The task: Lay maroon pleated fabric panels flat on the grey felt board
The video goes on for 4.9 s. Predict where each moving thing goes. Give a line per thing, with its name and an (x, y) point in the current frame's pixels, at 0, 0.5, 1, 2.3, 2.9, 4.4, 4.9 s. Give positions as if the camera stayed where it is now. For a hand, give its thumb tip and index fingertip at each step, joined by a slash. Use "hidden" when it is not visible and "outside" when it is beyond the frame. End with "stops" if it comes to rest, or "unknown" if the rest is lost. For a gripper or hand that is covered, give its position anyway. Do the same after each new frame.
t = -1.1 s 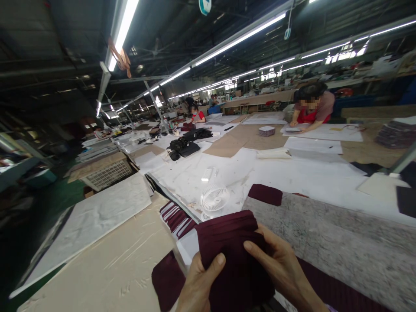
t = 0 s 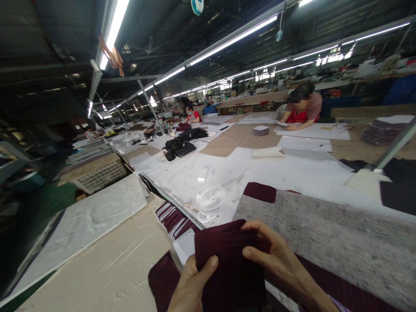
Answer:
stack of maroon fabric panels: (229, 265) (225, 261) (222, 253) (220, 255) (220, 252) (210, 261) (199, 259)
left hand: (216, 253)/(217, 238) (213, 249)/(214, 232) (211, 243)/(211, 228) (215, 245)/(219, 235) (211, 245)/(212, 234) (203, 249)/(207, 244) (200, 245)/(206, 237)
right hand: (240, 247)/(239, 232) (240, 245)/(238, 228) (236, 245)/(230, 237) (239, 236)/(236, 234) (231, 240)/(226, 236) (229, 232)/(226, 235) (217, 244)/(218, 247)

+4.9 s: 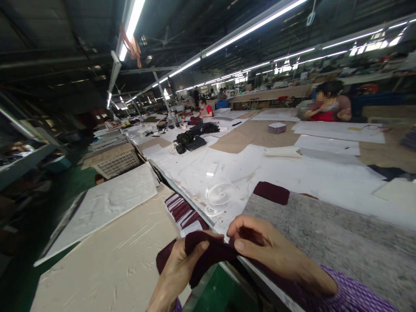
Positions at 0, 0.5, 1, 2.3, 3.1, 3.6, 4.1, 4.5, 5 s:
stack of maroon fabric panels: (211, 252) (217, 258) (217, 253) (224, 242) (221, 250) (220, 253) (215, 255) (220, 255) (216, 255)
left hand: (212, 239)/(218, 232) (211, 245)/(215, 243) (207, 242)/(210, 232) (215, 235)/(215, 224) (196, 224)/(200, 224) (203, 232)/(202, 233) (200, 228)/(201, 238) (185, 219)/(187, 234) (197, 225)/(199, 249)
right hand: (232, 241)/(230, 243) (233, 232)/(232, 240) unknown

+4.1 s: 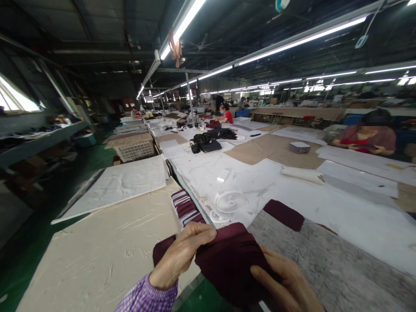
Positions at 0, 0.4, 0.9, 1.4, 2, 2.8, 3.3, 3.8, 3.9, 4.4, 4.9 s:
stack of maroon fabric panels: (231, 263) (236, 265) (233, 263) (234, 252) (231, 248) (231, 249) (233, 251) (229, 256) (227, 255) (224, 254) (222, 254)
left hand: (218, 231)/(217, 241) (206, 218)/(204, 233) (220, 227)/(217, 251) (192, 221)/(213, 222) (220, 240)/(218, 235) (221, 244)/(219, 236) (224, 244)/(222, 234) (219, 249)/(219, 240) (218, 248)/(217, 241) (215, 245)/(214, 236) (213, 244)/(212, 237)
right hand: (250, 264)/(251, 281) (262, 271)/(250, 271) (248, 257)/(238, 258) (252, 247)/(240, 234) (245, 244)/(240, 232) (253, 227)/(253, 242) (251, 227)/(251, 233) (251, 241)/(249, 229) (249, 245)/(245, 235) (245, 243)/(250, 264) (243, 244)/(242, 260)

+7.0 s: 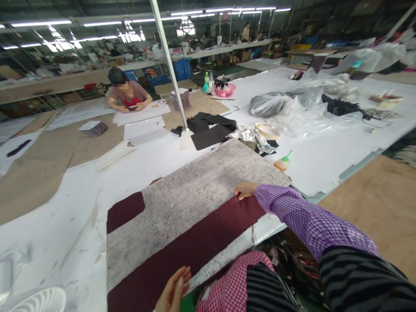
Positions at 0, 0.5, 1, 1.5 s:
stack of maroon fabric panels: (246, 211) (243, 211) (248, 208) (253, 201)
left hand: (180, 276)/(184, 269) (229, 221)/(236, 213) (240, 220)/(246, 209) (240, 219)/(244, 211)
right hand: (237, 198)/(237, 196) (236, 198)/(236, 197) (235, 198)/(235, 196) (237, 209)/(232, 198)

